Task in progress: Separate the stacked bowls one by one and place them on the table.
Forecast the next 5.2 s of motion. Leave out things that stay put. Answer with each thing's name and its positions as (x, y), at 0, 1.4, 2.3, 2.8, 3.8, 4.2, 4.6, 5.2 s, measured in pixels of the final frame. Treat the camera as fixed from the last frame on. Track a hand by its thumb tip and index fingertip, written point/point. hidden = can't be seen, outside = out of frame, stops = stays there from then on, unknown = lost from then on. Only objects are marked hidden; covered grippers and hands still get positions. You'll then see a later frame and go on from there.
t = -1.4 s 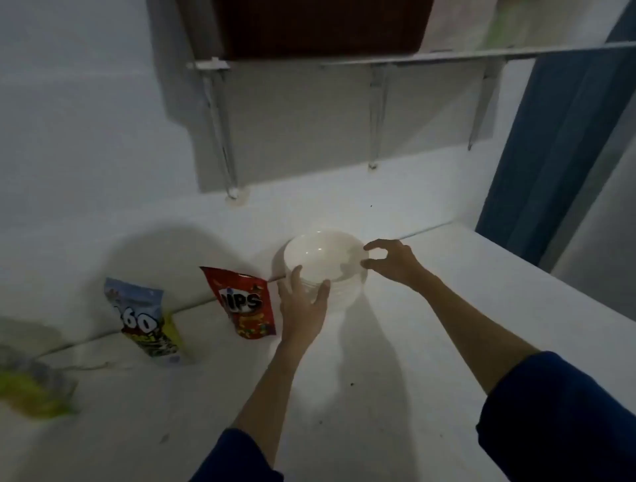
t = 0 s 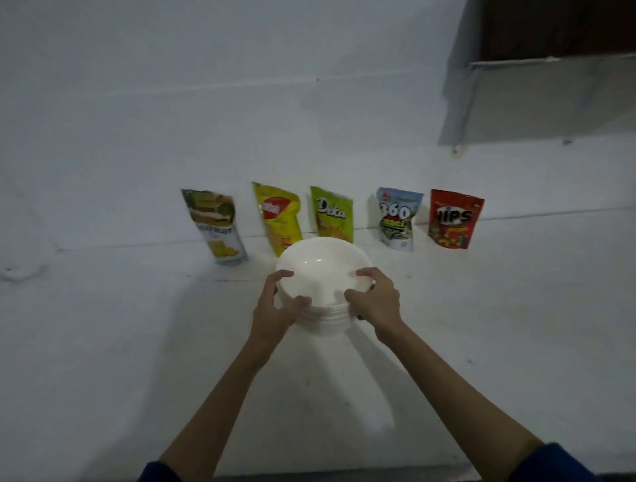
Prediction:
small white bowl: (324, 272) (91, 288) (195, 266) (247, 297) stops
small white bowl: hidden hidden (80, 289) (80, 289) (83, 290) (77, 280) (153, 244) (359, 285)
left hand: (310, 296)/(296, 272) (46, 300)/(50, 275) (154, 283)/(150, 250) (218, 310)/(214, 282) (45, 303)/(47, 280) (46, 294)/(44, 271) (120, 254)/(122, 228) (328, 293)/(327, 273)
right hand: (343, 292)/(352, 272) (107, 290)/(127, 272) (212, 275)/(229, 248) (264, 302)/(278, 281) (119, 283)/(132, 267) (114, 264)/(120, 249) (193, 242)/(199, 221) (390, 285)/(392, 267)

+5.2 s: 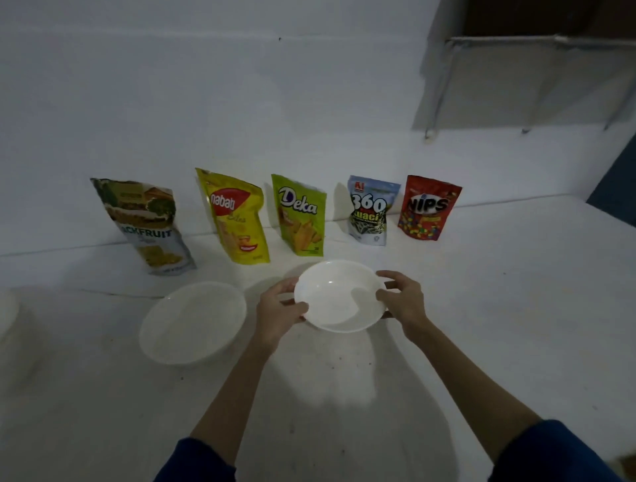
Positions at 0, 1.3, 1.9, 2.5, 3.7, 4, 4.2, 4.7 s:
small white bowl: (6, 313) (6, 313) outside outside (474, 282) stops
left hand: (305, 309)/(300, 284) outside outside outside (456, 284)/(440, 266) (448, 284)/(431, 266) (448, 273)/(430, 253) (93, 324)/(88, 306)
right hand: (375, 294)/(375, 272) (58, 300)/(75, 297) outside/(17, 300) (41, 264)/(48, 228) (503, 283)/(501, 265) (500, 281)/(499, 263) (492, 264)/(492, 247) (163, 315)/(162, 301)

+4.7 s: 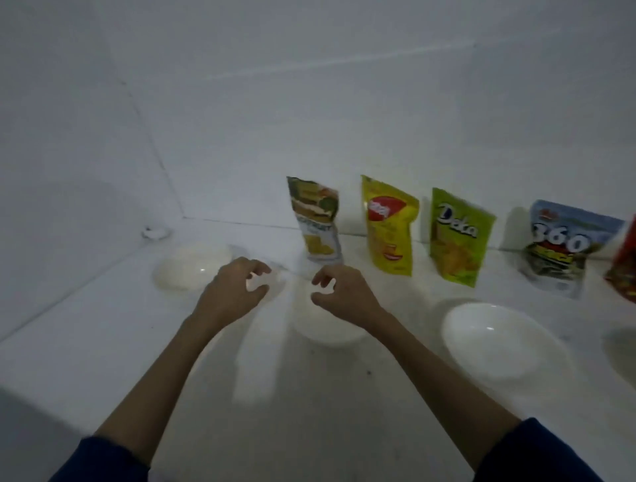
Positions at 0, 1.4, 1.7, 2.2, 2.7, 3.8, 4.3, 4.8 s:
large cream bowl: (193, 268) (185, 257) (224, 257) (285, 400) (287, 426) (281, 419) stops
large cream bowl: hidden (160, 294) (160, 294) (160, 294) (160, 294) (190, 277) (185, 268) (253, 251)
left hand: (267, 285)/(267, 270) (144, 264)/(148, 245) (179, 264)/(181, 234) (221, 408)/(238, 358) (224, 439)/(238, 381) (157, 281)/(163, 273) (151, 267)/(159, 250) (216, 243)/(227, 220)
right hand: (311, 294)/(314, 283) (219, 252)/(223, 248) (258, 261)/(269, 244) (330, 421)/(344, 391) (331, 447)/(350, 414) (228, 278)/(239, 272) (219, 264)/(227, 255) (293, 258)/(304, 236)

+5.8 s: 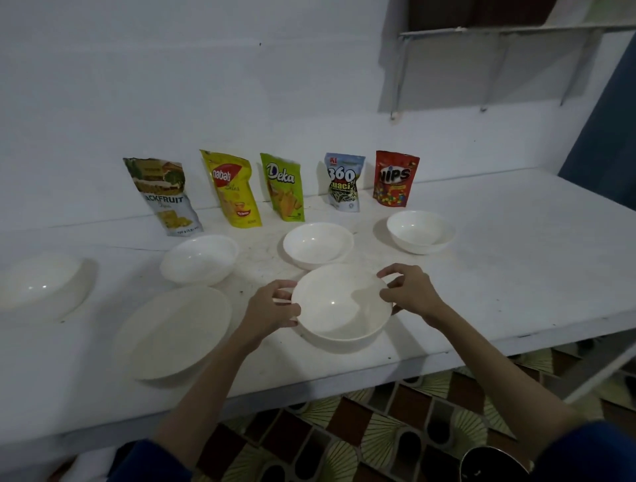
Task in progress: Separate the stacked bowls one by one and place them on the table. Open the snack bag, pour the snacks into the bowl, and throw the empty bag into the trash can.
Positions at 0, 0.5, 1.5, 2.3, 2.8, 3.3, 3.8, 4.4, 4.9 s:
large cream bowl: (40, 286) (40, 286) (49, 271) (364, 221) (453, 269) (455, 274) (455, 274) hidden hidden
left hand: (302, 308)/(298, 286) (177, 262)/(174, 248) outside (328, 221)/(322, 201) (432, 269)/(421, 248) (435, 261)/(416, 246) (216, 245)/(210, 239) (117, 195)/(110, 179) (130, 167)/(129, 164)
right hand: (382, 296)/(377, 279) (247, 253)/(247, 244) (85, 261)/(82, 245) (407, 214)/(402, 194) (507, 263)/(496, 247) (496, 253)/(491, 236) (263, 238)/(263, 237) (169, 180)/(185, 176) (174, 174)/(176, 177)

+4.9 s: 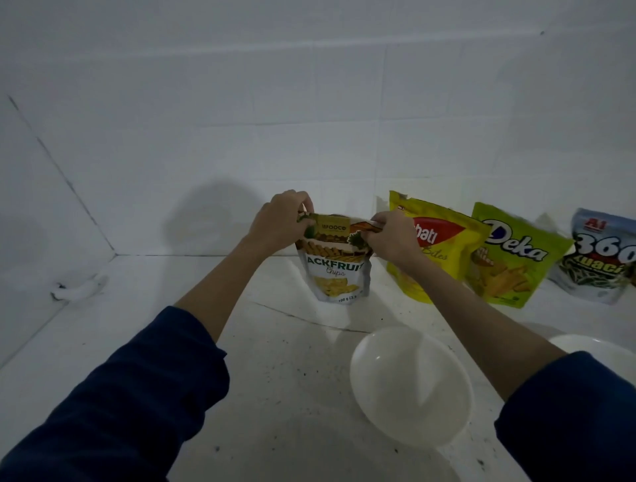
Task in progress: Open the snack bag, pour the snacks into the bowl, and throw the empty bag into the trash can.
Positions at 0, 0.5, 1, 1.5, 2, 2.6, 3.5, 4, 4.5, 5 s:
jackfruit chips bag: (335, 258) (291, 306) (240, 373) (242, 374) (243, 365) (241, 362) (261, 348) (254, 356) (289, 336) (318, 317)
left hand: (311, 217)/(308, 211) (267, 276)/(259, 270) (220, 322)/(224, 319) (220, 314)/(223, 315) (192, 305)/(184, 309) (203, 331)/(180, 331) (217, 319)/(218, 315) (231, 326)/(229, 320) (203, 349)/(201, 347) (246, 281)/(253, 282)
right hand: (367, 231)/(366, 235) (319, 250)/(320, 246) (261, 298)/(278, 270) (229, 303)/(237, 323) (265, 305)/(266, 304) (241, 344)/(259, 341) (252, 313)/(263, 293) (226, 298)/(231, 295) (300, 275)/(295, 279) (402, 307)/(398, 304)

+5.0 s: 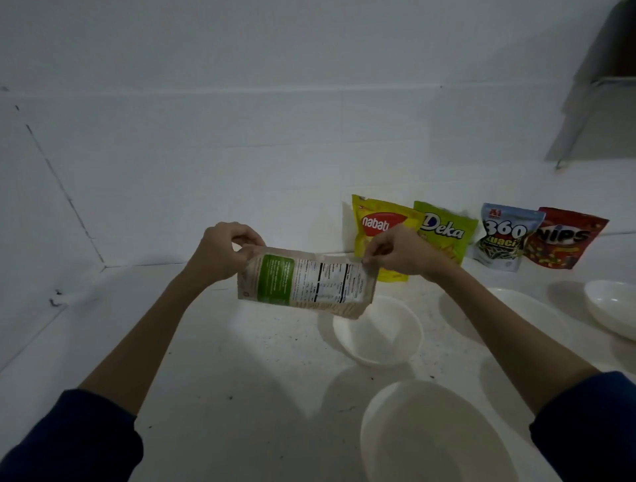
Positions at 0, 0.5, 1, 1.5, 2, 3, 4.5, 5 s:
jackfruit chips bag: (307, 281) (324, 287) (334, 283) (332, 284) (326, 284) (401, 261) (519, 261) (523, 258)
left hand: (256, 249)/(262, 249) (288, 242)/(290, 244) (301, 238)/(305, 243) (297, 236)/(302, 241) (290, 240)/(294, 243) (361, 217)/(366, 216) (520, 208)/(528, 209) (535, 209)/(545, 212)
right hand: (367, 259)/(364, 259) (390, 279)/(383, 277) (399, 278)/(390, 277) (395, 275)/(388, 275) (389, 273)/(383, 274) (470, 244)/(465, 243) (577, 271)/(570, 270) (560, 272)/(557, 269)

